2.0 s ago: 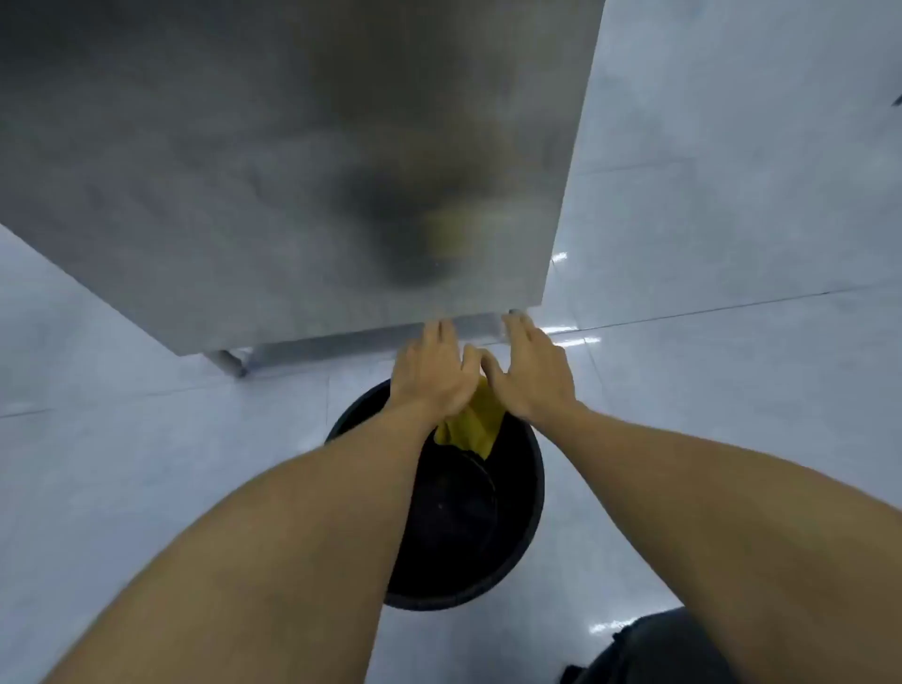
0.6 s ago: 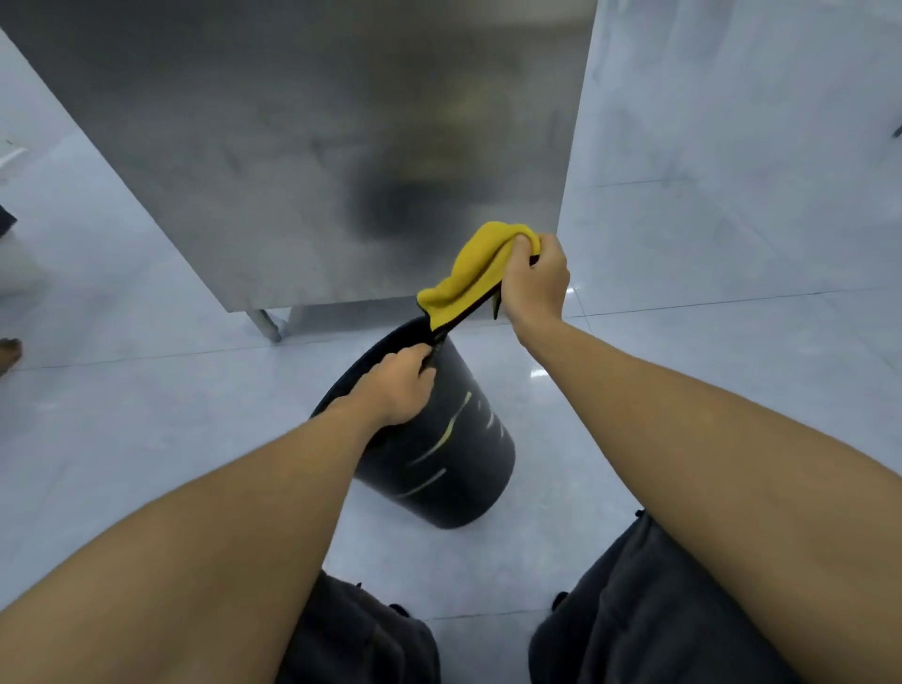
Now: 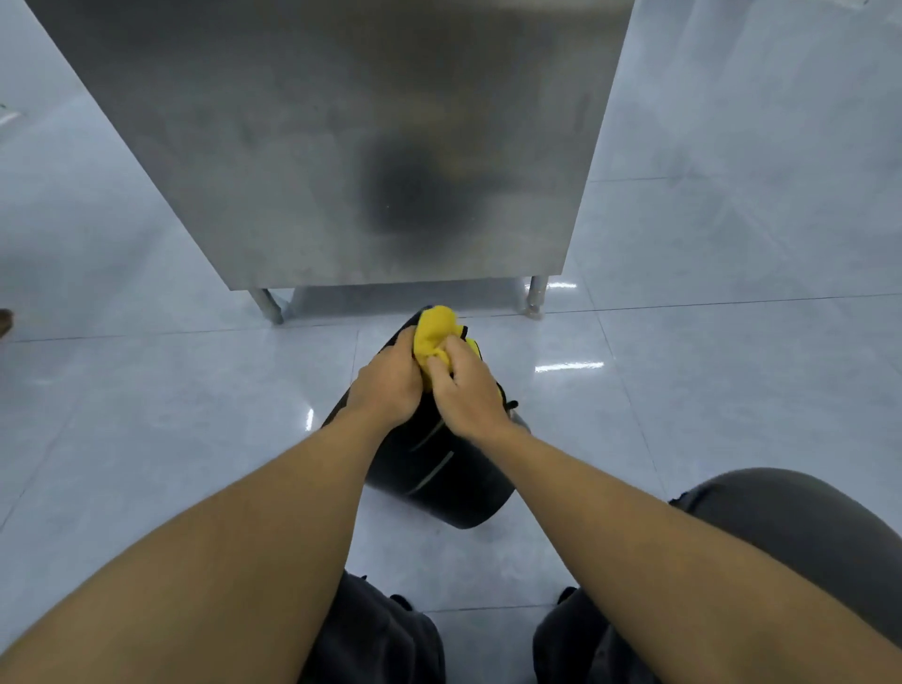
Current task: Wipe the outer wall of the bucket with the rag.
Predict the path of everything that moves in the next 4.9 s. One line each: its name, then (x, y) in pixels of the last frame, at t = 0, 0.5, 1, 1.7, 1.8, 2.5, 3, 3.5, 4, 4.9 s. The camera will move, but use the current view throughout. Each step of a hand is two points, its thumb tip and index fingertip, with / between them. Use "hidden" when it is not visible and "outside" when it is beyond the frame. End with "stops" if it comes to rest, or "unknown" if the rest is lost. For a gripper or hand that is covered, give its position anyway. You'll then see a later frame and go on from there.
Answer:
black plastic bucket: (434, 434) (434, 428) (432, 427) (430, 419) (432, 418) (430, 414) (429, 413) (430, 414) (432, 412) (436, 405)
yellow rag with black trim: (443, 340) (452, 352) (452, 357) (446, 370) (466, 372) (477, 378) (448, 371) (450, 367) (517, 388) (460, 357)
left hand: (425, 348)/(426, 350) (416, 358)/(418, 351) (413, 356)/(411, 325) (411, 363)/(408, 324) (414, 362)/(410, 321) (406, 365)/(399, 317) (409, 369)/(398, 318) (403, 376)/(401, 349) (409, 371)/(403, 330) (428, 375)/(414, 346)
right hand: (432, 357)/(438, 372) (442, 364)/(443, 333) (437, 369)/(430, 344) (433, 385)/(427, 364) (460, 389)/(456, 369) (461, 385)/(468, 367) (437, 389)/(436, 355) (441, 383)/(433, 356) (509, 402)/(521, 376) (449, 379)/(444, 347)

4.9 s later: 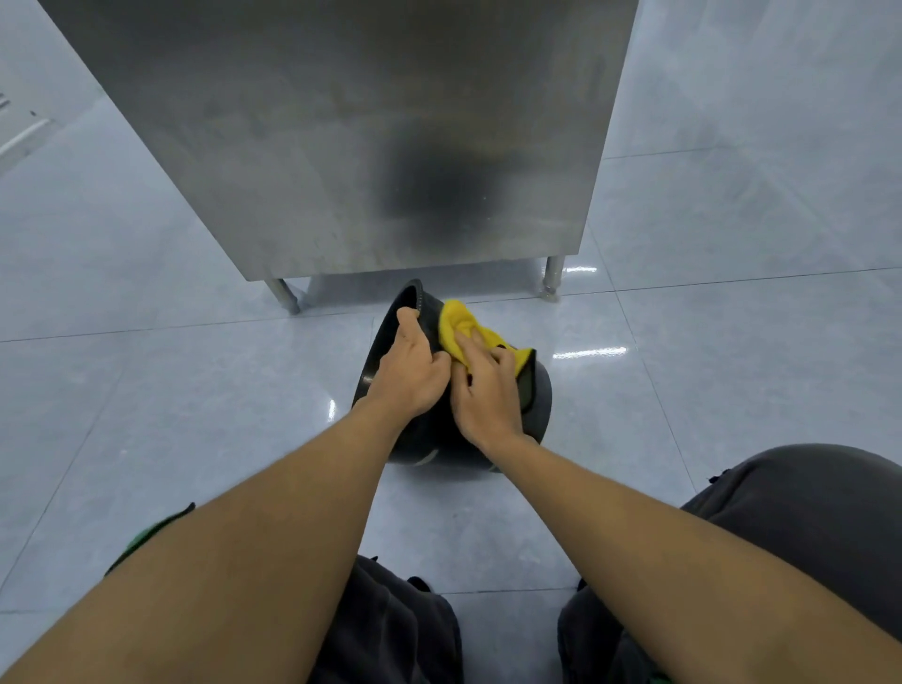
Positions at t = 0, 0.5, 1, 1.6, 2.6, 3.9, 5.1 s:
yellow rag with black trim: (472, 337) (493, 354) (539, 369) (522, 362) (518, 359) (546, 366) (496, 344)
left hand: (439, 356)/(425, 327) (426, 348)/(406, 293) (422, 350)/(408, 311) (427, 355)/(407, 314) (434, 360)/(417, 322) (435, 373)/(429, 318) (424, 358)/(401, 326)
right hand: (461, 359)/(456, 328) (477, 368)/(476, 338) (525, 385)/(532, 363) (513, 379)/(516, 356) (500, 374)/(500, 347) (540, 377)/(549, 357) (492, 370)/(493, 341)

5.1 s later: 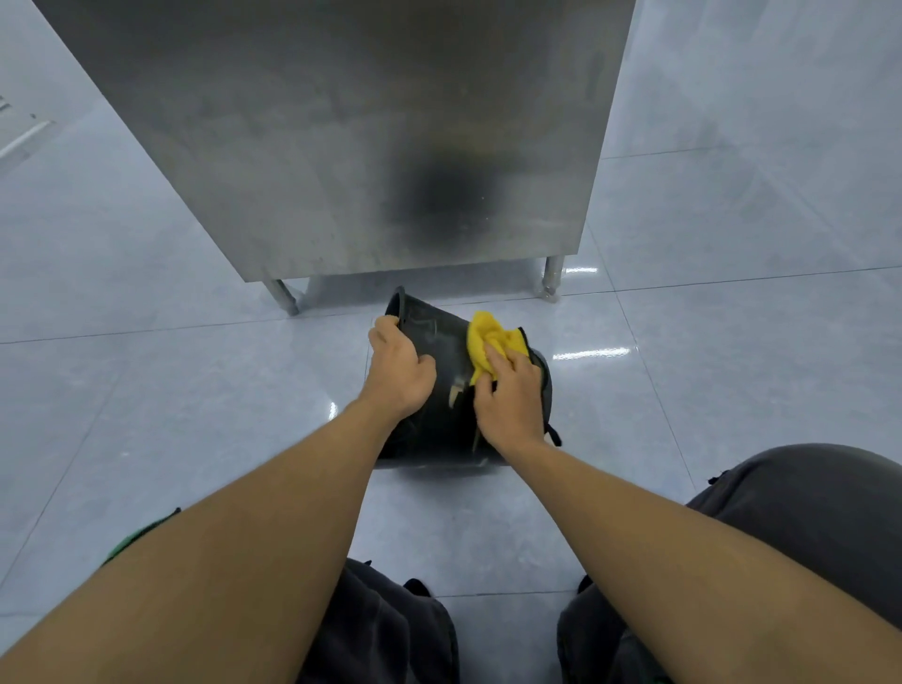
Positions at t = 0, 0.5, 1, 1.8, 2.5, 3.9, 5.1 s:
yellow rag with black trim: (493, 344) (453, 349) (506, 358) (492, 354) (466, 341) (469, 341) (530, 362)
left hand: (420, 359)/(397, 327) (416, 357)/(391, 319) (421, 360)/(397, 304) (421, 361)/(395, 309) (439, 378)/(405, 314) (437, 383)/(403, 315) (430, 375)/(406, 312)
right hand: (489, 371)/(490, 341) (438, 378)/(432, 347) (483, 372)/(487, 347) (467, 370)/(467, 347) (456, 364)/(446, 334) (462, 359)/(458, 337) (524, 382)/(519, 370)

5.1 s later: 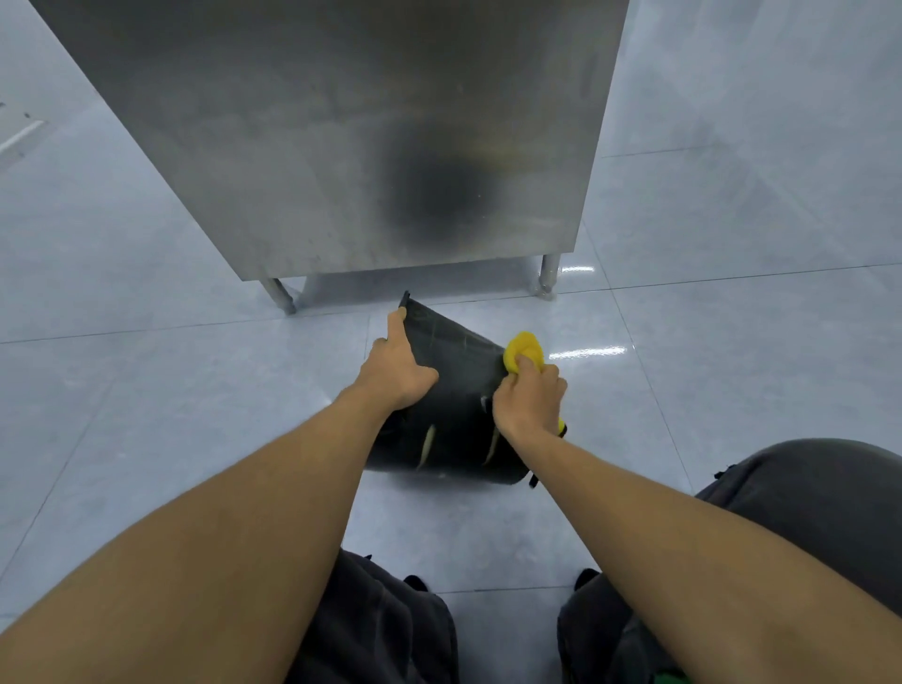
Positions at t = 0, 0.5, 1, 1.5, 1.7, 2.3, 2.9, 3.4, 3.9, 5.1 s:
yellow rag with black trim: (527, 358) (535, 366) (471, 342) (487, 352) (475, 347) (469, 350) (499, 356) (532, 360) (486, 346) (472, 346)
left hand: (428, 371)/(403, 309) (429, 371)/(400, 315) (440, 369)/(402, 319) (428, 359)/(389, 310) (436, 360)/(393, 316) (438, 363)/(404, 303) (422, 353)/(403, 309) (425, 360)/(403, 310) (429, 366)/(401, 316) (444, 368)/(415, 308)
right hand: (521, 378)/(516, 366) (517, 376)/(526, 355) (463, 363)/(462, 339) (461, 363)/(464, 341) (458, 363)/(459, 341) (445, 371)/(446, 342) (473, 370)/(474, 345) (510, 374)/(516, 360) (470, 371)/(474, 341) (457, 365)/(454, 337)

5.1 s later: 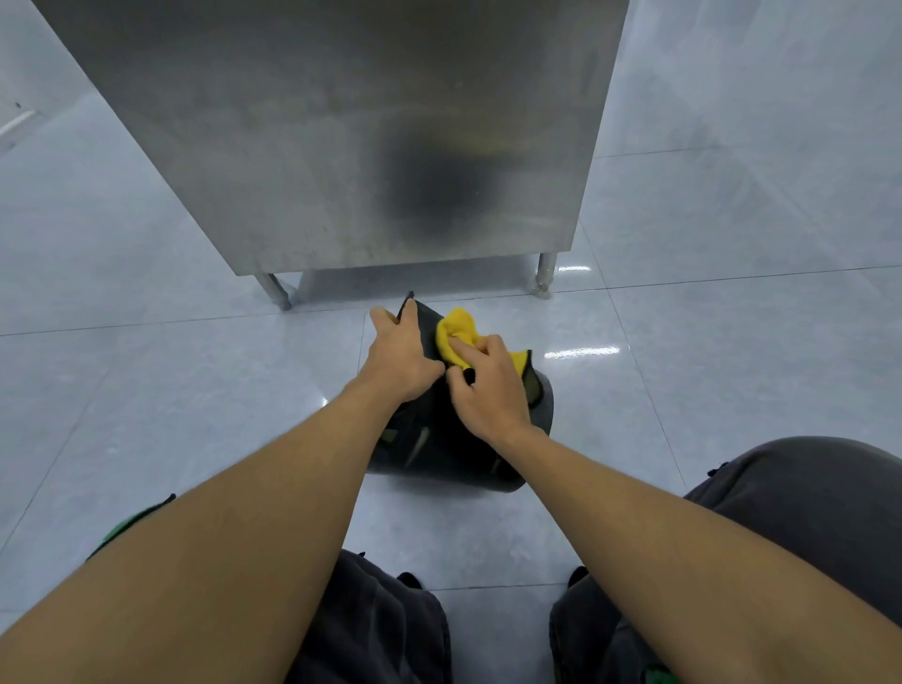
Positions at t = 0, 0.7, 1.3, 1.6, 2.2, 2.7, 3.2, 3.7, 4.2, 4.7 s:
black plastic bucket: (451, 401) (449, 397) (448, 392) (453, 385) (456, 382) (455, 382) (460, 374) stops
yellow rag with black trim: (469, 343) (472, 345) (516, 358) (478, 345) (470, 352) (510, 362) (542, 363) (473, 325) (492, 339) (541, 357)
left hand: (441, 364)/(412, 304) (434, 363)/(394, 305) (424, 367)/(395, 308) (435, 355)/(411, 310) (433, 357)/(405, 312) (423, 356)/(397, 303) (434, 370)/(410, 294) (441, 359)/(417, 315) (433, 362)/(414, 322) (432, 353)/(406, 297)
right hand: (454, 362)/(451, 334) (454, 365)/(453, 338) (502, 378)/(502, 365) (459, 372)/(461, 338) (444, 384)/(444, 345) (483, 374)/(489, 354) (523, 372)/(535, 355) (482, 328)/(480, 303) (477, 356)/(490, 325) (525, 375)/(536, 349)

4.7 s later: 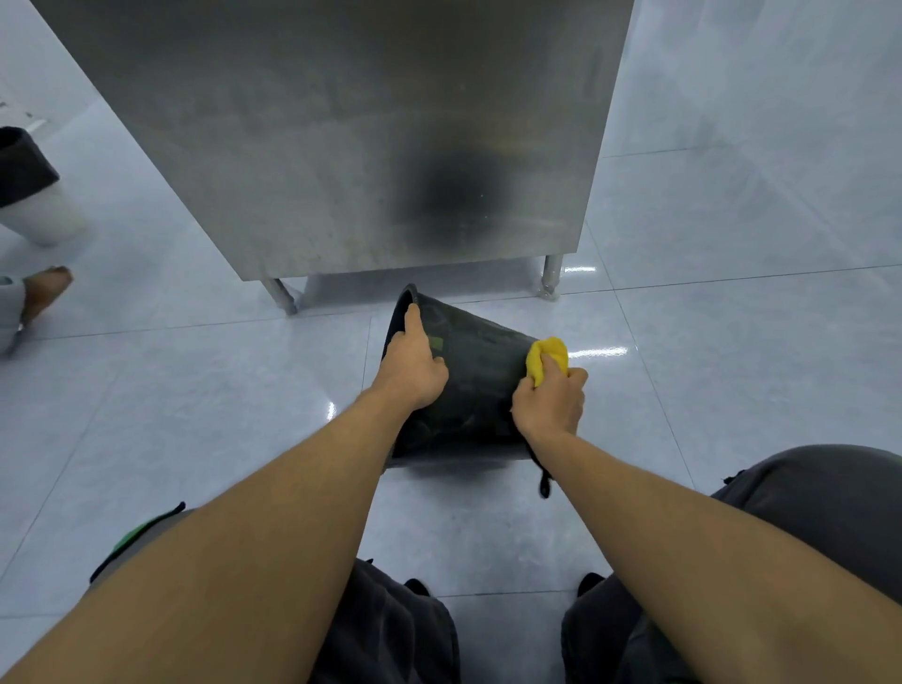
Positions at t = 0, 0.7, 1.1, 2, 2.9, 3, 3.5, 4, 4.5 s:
black plastic bucket: (465, 381) (461, 386) (461, 389) (457, 393) (461, 380) (459, 380) (461, 380) (461, 379) (458, 401)
yellow rag with black trim: (547, 361) (549, 362) (460, 343) (529, 357) (529, 361) (486, 353) (555, 373) (492, 349) (458, 352)
right hand: (531, 380)/(542, 353) (535, 379)/(540, 355) (452, 373)/(448, 329) (514, 373)/(528, 342) (514, 383)/(525, 347) (476, 383)/(480, 338) (538, 395)/(551, 372) (482, 372)/(487, 334) (450, 379)/(446, 340)

